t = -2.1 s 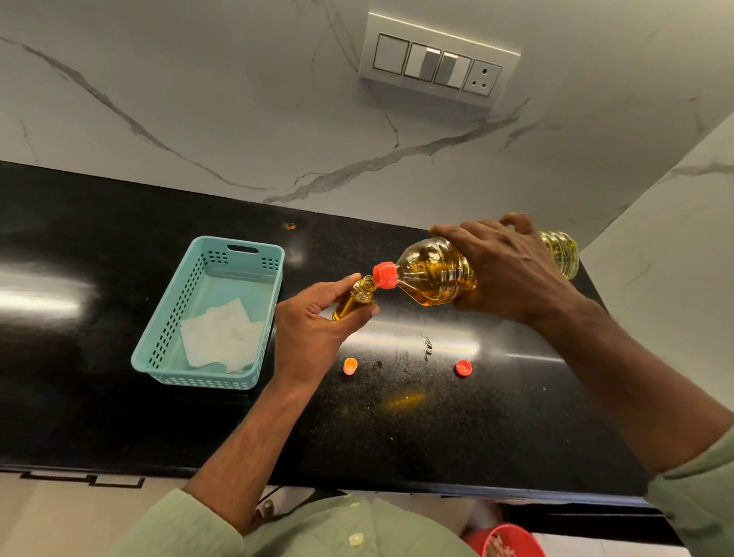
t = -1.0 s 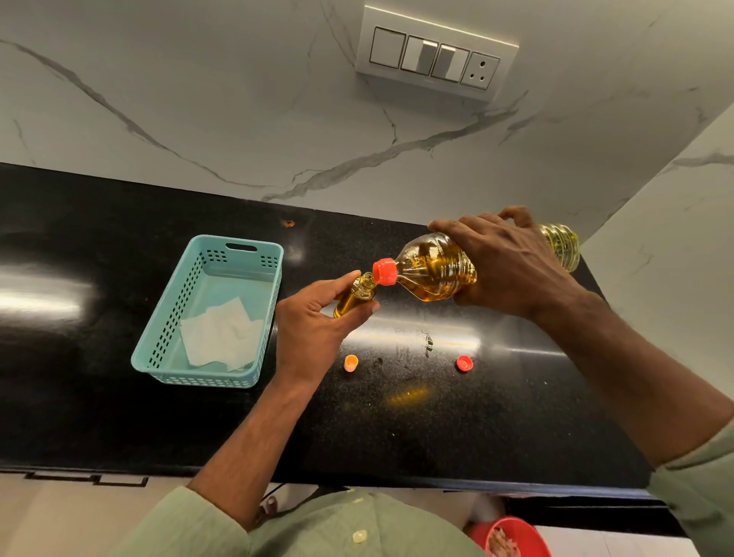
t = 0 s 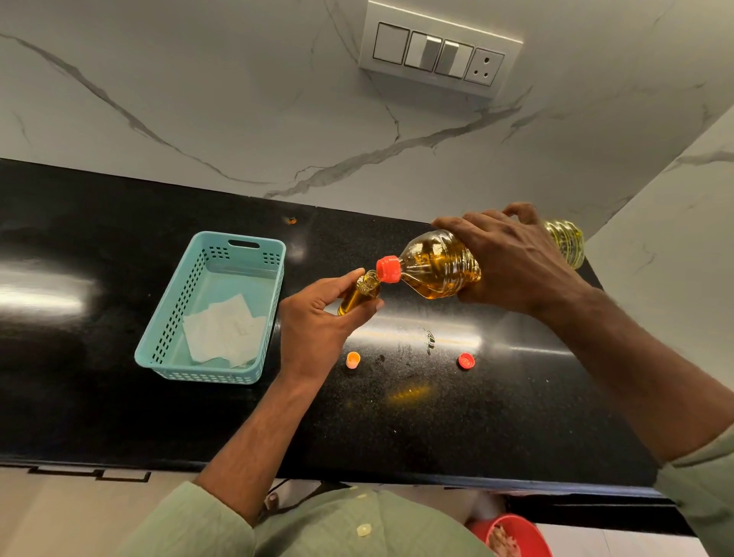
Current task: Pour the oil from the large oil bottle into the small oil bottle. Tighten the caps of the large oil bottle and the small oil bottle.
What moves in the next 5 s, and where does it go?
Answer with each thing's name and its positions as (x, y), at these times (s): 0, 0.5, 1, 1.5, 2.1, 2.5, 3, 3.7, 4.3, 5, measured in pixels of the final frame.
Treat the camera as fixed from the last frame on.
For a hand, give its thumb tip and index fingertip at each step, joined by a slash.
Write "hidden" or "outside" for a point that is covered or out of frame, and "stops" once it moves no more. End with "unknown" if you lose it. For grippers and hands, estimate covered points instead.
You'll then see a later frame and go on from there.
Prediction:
large plastic oil bottle: (484, 257) (477, 262) (448, 282) (429, 302) (441, 290) (447, 274) stops
small oil bottle: (359, 293) (360, 291) (366, 283) (375, 282) (359, 280) (357, 287) (358, 300) stops
red bottle cap: (466, 361) (466, 361) (466, 361) (466, 361) (466, 361) (466, 361) (466, 361) (466, 361) (470, 305) (477, 216)
left hand: (378, 301)/(360, 264) (378, 299)/(360, 262) (382, 292)/(362, 255) (387, 290)/(371, 251) (372, 284)/(359, 260) (368, 297)/(360, 276) (367, 313)/(359, 290) (353, 320)/(337, 280) (460, 278)/(453, 228) (494, 256)/(477, 226)
right hand: (448, 296)/(441, 216) (446, 300)/(439, 219) (435, 317)/(435, 240) (413, 331)/(419, 262) (418, 292)/(449, 258) (425, 269)/(463, 245) (422, 274)/(463, 255) (475, 302)/(494, 299) (460, 356)/(457, 355) (479, 215)/(483, 207)

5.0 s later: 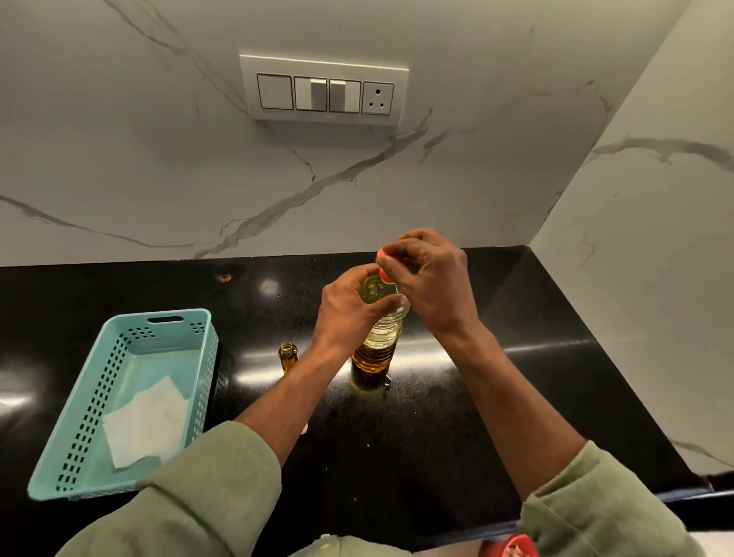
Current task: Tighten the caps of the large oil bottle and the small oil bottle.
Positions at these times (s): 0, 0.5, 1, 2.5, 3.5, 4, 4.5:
red bottle cap: (384, 258) (388, 267) (394, 266) stops
small pink bottle cap: (305, 430) hidden hidden (298, 424) (282, 339) (284, 340) (285, 345)
left hand: (410, 298)/(391, 265) (406, 300)/(392, 266) (408, 304)/(398, 278) (261, 389)/(247, 362) (297, 368)/(292, 346) (299, 364)/(292, 349) (298, 366)/(294, 356)
right hand: (386, 257)/(390, 247) (391, 272)/(391, 256) (377, 266)/(405, 256) (294, 434)/(294, 392) (281, 335)/(282, 331) (284, 342)/(278, 329) (278, 345)/(294, 341)

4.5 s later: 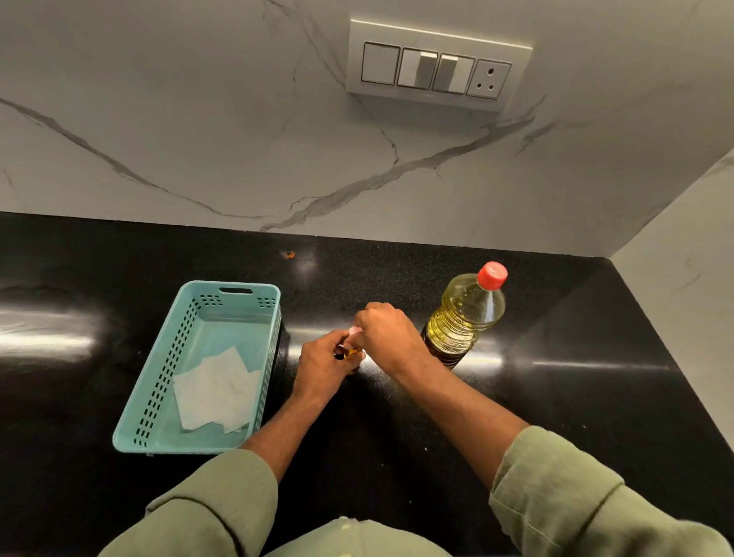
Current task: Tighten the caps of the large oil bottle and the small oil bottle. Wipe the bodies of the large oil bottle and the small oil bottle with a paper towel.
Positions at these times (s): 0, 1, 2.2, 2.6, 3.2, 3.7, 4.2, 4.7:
small pink bottle cap: (354, 334) (354, 335) (351, 339) (350, 331) (349, 319) stops
left hand: (363, 357)/(359, 346) (364, 357)/(359, 342) (364, 355)/(355, 345) (361, 358)/(357, 347) (361, 341)/(346, 325) (314, 395)/(297, 353) (237, 409)/(222, 382) (252, 366)/(231, 374)
right hand: (349, 334)/(363, 331) (358, 334)/(344, 324) (353, 337)/(351, 335) (353, 343)/(351, 321) (430, 424)/(434, 397) (419, 442)/(423, 410) (351, 447)/(348, 416) (341, 446)/(337, 413)

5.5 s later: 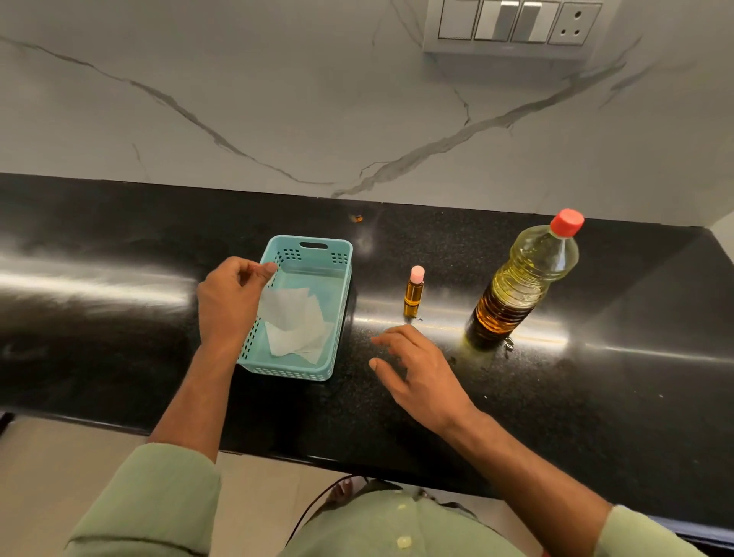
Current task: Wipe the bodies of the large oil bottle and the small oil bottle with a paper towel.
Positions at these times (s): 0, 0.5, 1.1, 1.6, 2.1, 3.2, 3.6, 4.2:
white paper towel: (288, 316) (298, 302) (449, 308) (568, 319) (635, 197) (595, 242) (604, 246) (600, 245)
left hand: (272, 259)/(260, 275) (275, 258)/(285, 268) (423, 309)/(420, 293) (515, 322)/(520, 291) (572, 225)/(566, 195) (588, 216)/(581, 201) (599, 225)/(584, 208) (586, 229)/(581, 206)
right hand: (373, 360)/(371, 339) (276, 306)/(301, 280) (428, 316)/(438, 290) (525, 314)/(531, 301) (610, 204)/(625, 182) (562, 259)/(583, 219) (536, 283)/(574, 247) (598, 208)/(535, 223)

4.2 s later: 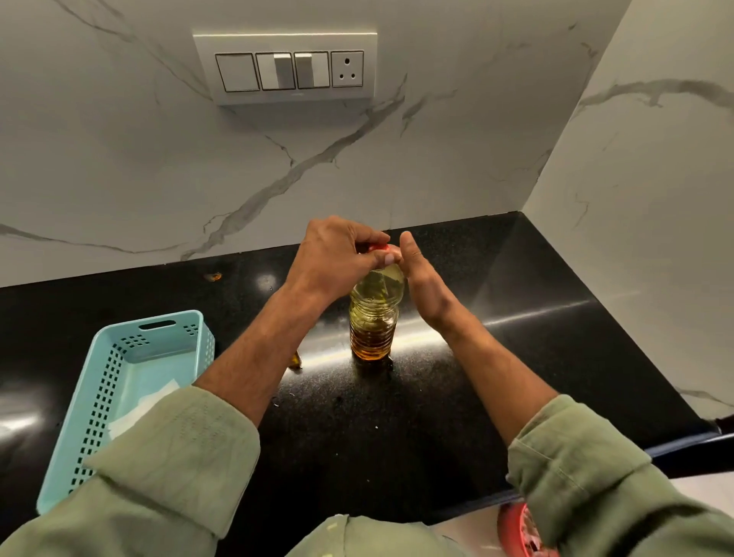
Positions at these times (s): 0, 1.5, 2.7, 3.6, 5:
large plastic oil bottle: (376, 306) (365, 312) (356, 325) (354, 325) (341, 324)
red bottle cap: (380, 249) (367, 255) (354, 272) (350, 270) (335, 271)
white paper towel: (393, 273) (384, 282) (388, 334) (379, 353) (351, 370)
left hand: (393, 254)/(386, 232) (386, 262)/(375, 234) (358, 283)/(374, 259) (360, 281)/(367, 257) (354, 282)/(346, 247)
right hand: (399, 232)/(360, 253) (392, 223)/(346, 260) (398, 309)/(367, 306) (373, 357)/(381, 336) (358, 366)/(364, 348)

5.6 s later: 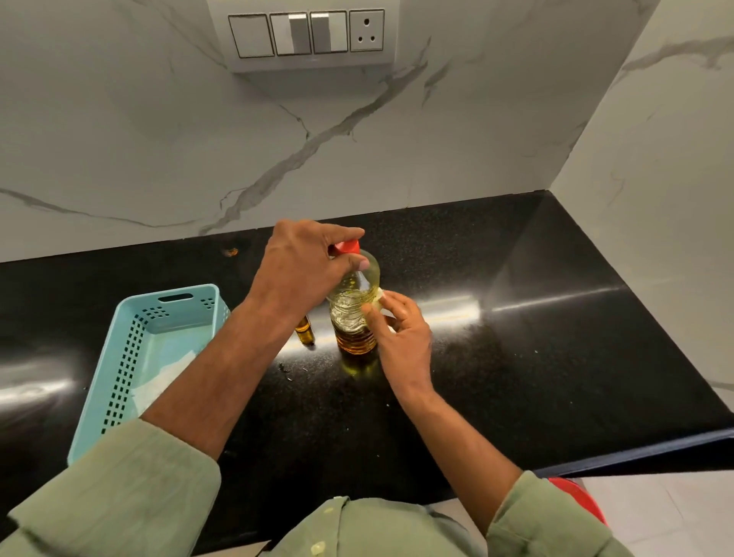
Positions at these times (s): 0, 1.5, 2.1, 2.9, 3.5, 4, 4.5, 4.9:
large plastic oil bottle: (353, 301) (358, 307) (354, 291) (368, 287) (380, 286) (380, 288) (359, 274) (357, 261)
red bottle cap: (347, 246) (350, 250) (334, 220) (343, 207) (349, 213) (347, 216) (342, 207) (348, 192)
white paper towel: (375, 301) (385, 351) (410, 340) (383, 339) (402, 334) (417, 330) (431, 322) (426, 334)
left hand: (369, 259)/(360, 223) (364, 265)/(367, 234) (358, 234)/(343, 200) (368, 217)/(347, 182) (375, 223)/(355, 189) (373, 232)/(356, 193) (365, 219)/(346, 183) (366, 203)/(351, 169)
right hand: (369, 308)/(373, 295) (389, 348)/(385, 336) (409, 344)/(415, 334) (401, 320)/(374, 321) (427, 304)/(384, 311) (416, 321)/(412, 310) (434, 337)/(428, 316) (428, 338)/(426, 329)

